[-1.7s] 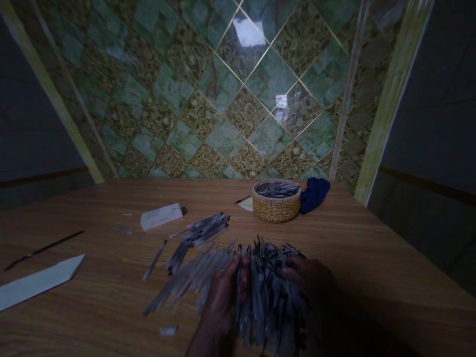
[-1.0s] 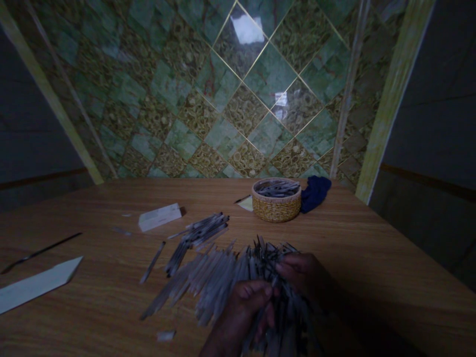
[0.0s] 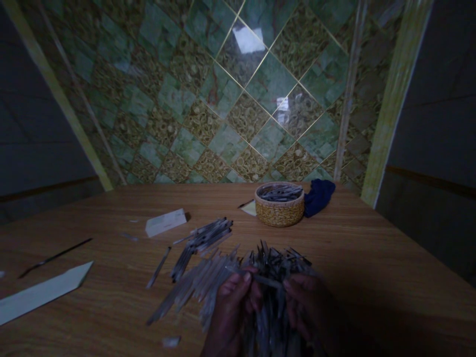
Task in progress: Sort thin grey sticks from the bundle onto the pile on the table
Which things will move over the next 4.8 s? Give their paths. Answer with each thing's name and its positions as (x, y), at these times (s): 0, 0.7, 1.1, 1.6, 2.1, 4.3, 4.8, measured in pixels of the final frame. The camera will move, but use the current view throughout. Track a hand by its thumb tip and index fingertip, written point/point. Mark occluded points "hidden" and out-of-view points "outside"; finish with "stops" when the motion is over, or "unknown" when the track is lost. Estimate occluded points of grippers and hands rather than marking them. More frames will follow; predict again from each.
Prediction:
thin grey stick (pen barrel): (262, 280) (262, 282) (264, 282) (264, 281) (264, 282) hidden (222, 273)
right hand: (284, 277)/(287, 300) (281, 281)/(281, 306) (283, 279)/(280, 296) (283, 278)/(280, 297) (282, 281)/(282, 299) (316, 259)/(317, 264) (316, 255)/(317, 261)

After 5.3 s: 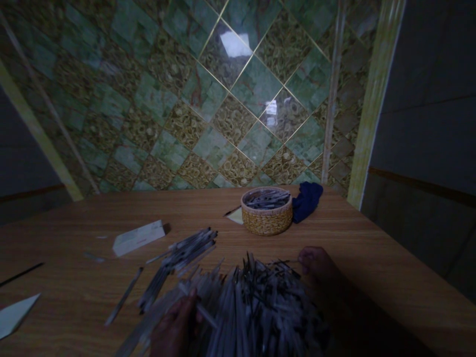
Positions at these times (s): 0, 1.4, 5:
thin grey stick (pen barrel): (199, 306) (202, 306) (248, 270)
left hand: (202, 291)/(198, 317) (206, 292)/(202, 317) (257, 293)/(256, 284)
right hand: (299, 258)/(301, 264) (276, 258)/(287, 269) (259, 323)/(254, 325)

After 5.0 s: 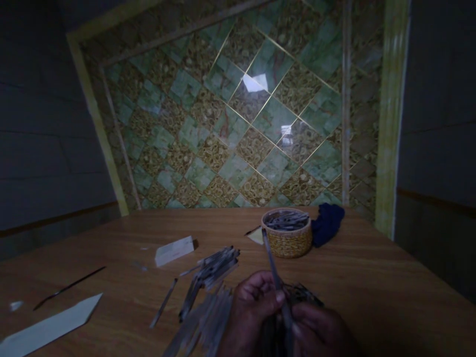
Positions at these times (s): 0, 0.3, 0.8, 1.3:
thin grey stick (pen barrel): (276, 279) (278, 275) (233, 272) (183, 271)
left hand: (285, 294)/(283, 289) (287, 291)/(287, 287) (237, 254)/(241, 253) (189, 270)/(191, 269)
right hand: (286, 326)/(282, 331) (285, 304)/(282, 328) (239, 290)/(238, 321) outside

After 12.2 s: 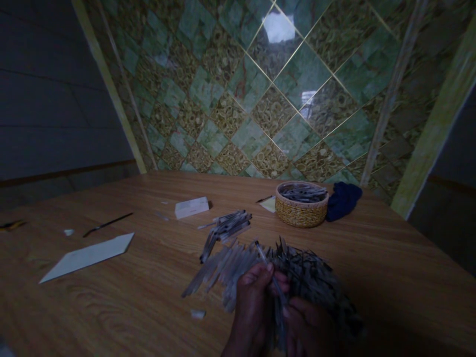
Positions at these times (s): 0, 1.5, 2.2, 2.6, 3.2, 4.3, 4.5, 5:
thin grey stick (pen barrel): (273, 277) (230, 248) (264, 275) (274, 284) (293, 316) (302, 328) stops
left hand: (275, 263)/(278, 274) (231, 243)/(232, 242) (271, 264)/(270, 271) (283, 273)/(282, 285) (309, 307)/(305, 326) (314, 322)/(311, 345) stops

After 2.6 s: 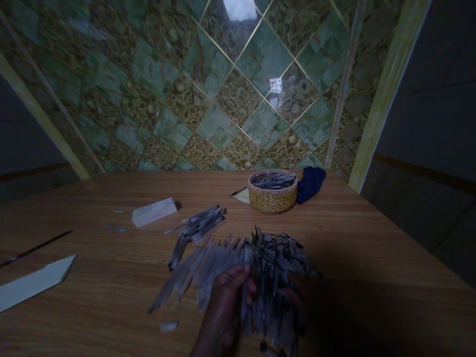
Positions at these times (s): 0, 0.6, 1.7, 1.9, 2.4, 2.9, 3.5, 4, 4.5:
thin grey stick (pen barrel): (245, 281) (265, 306) (274, 315) (274, 315) (274, 312) (274, 311) (275, 313) (252, 308) (236, 268)
left hand: (254, 267)/(254, 279) (278, 294)/(276, 312) (284, 306)/(283, 327) (284, 305)/(283, 326) (286, 306)/(284, 328) (285, 305)/(283, 327) (284, 306)/(278, 331) (266, 299)/(260, 317) (244, 262)/(240, 259)
right hand: (288, 289)/(288, 288) (281, 263)/(291, 283) (290, 275)/(297, 286) (290, 275)/(293, 286) (289, 272)/(296, 286) (301, 282)/(298, 276) (294, 289)/(291, 289) (324, 244)/(324, 250) (306, 270)/(305, 280)

